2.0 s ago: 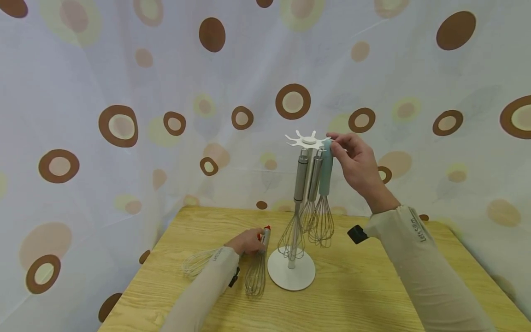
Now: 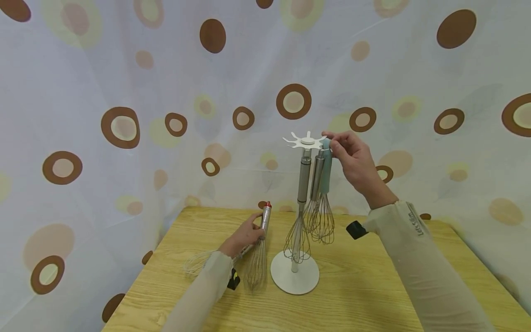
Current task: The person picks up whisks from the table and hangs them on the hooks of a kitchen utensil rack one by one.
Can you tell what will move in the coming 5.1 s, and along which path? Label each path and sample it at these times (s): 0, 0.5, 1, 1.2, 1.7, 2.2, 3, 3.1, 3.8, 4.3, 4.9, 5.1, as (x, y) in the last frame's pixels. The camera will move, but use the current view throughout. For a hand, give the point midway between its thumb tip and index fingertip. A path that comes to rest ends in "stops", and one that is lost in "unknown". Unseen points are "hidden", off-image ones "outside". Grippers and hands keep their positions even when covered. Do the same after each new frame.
steel whisk with red cap: (261, 243) (265, 221) (270, 201) (273, 194) (281, 193) (283, 192) (290, 192) (290, 192) (302, 200) stops
left hand: (270, 220) (272, 198) (274, 183) (277, 179) (284, 178) (286, 176) (293, 179) (293, 179) (275, 192) (265, 212) (263, 231) (264, 234)

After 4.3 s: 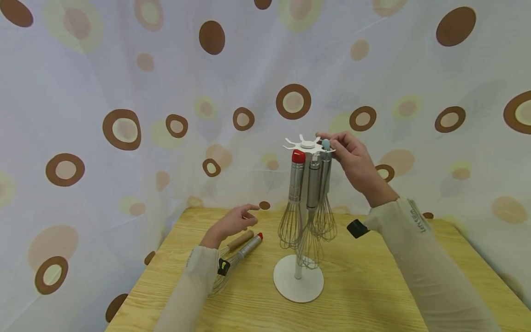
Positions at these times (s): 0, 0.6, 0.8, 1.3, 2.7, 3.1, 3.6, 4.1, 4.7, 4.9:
steel whisk with red cap: (236, 259) (236, 259) (236, 259) (239, 260) (239, 258) (244, 250) (253, 226) (265, 209) (279, 201) (283, 199)
left hand: (266, 212) (264, 231) (265, 234) (262, 236) (260, 242) (265, 228) (268, 202) (275, 187) (287, 178) (291, 178)
right hand: (333, 146) (334, 143) (337, 146) (333, 153) (332, 153) (335, 152) (336, 150) (340, 147) (343, 147) (344, 147)

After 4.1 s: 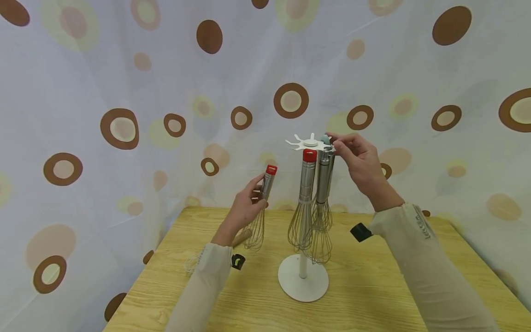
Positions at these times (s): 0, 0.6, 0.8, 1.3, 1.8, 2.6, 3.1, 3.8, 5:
steel whisk with red cap: (261, 207) (276, 198) (279, 197) (285, 195) (291, 194) (296, 193) stops
left hand: (272, 186) (284, 177) (288, 177) (294, 174) (298, 175) (302, 182) (283, 200) (258, 222) (247, 236)

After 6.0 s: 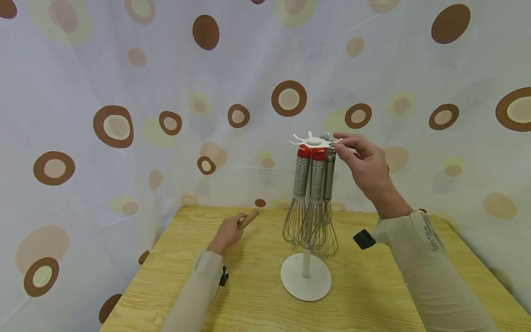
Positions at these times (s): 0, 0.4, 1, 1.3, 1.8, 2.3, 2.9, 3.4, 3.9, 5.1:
wooden-handled whisk: (231, 235) (239, 223) (252, 208) (260, 201) (271, 195) (278, 189) (284, 184) (290, 186) (289, 186) (300, 183)
left hand: (252, 220) (256, 207) (268, 190) (274, 183) (282, 177) (287, 171) (294, 167) (300, 167) (301, 169) (305, 173)
right hand: (338, 149) (338, 147) (343, 145) (344, 145) stops

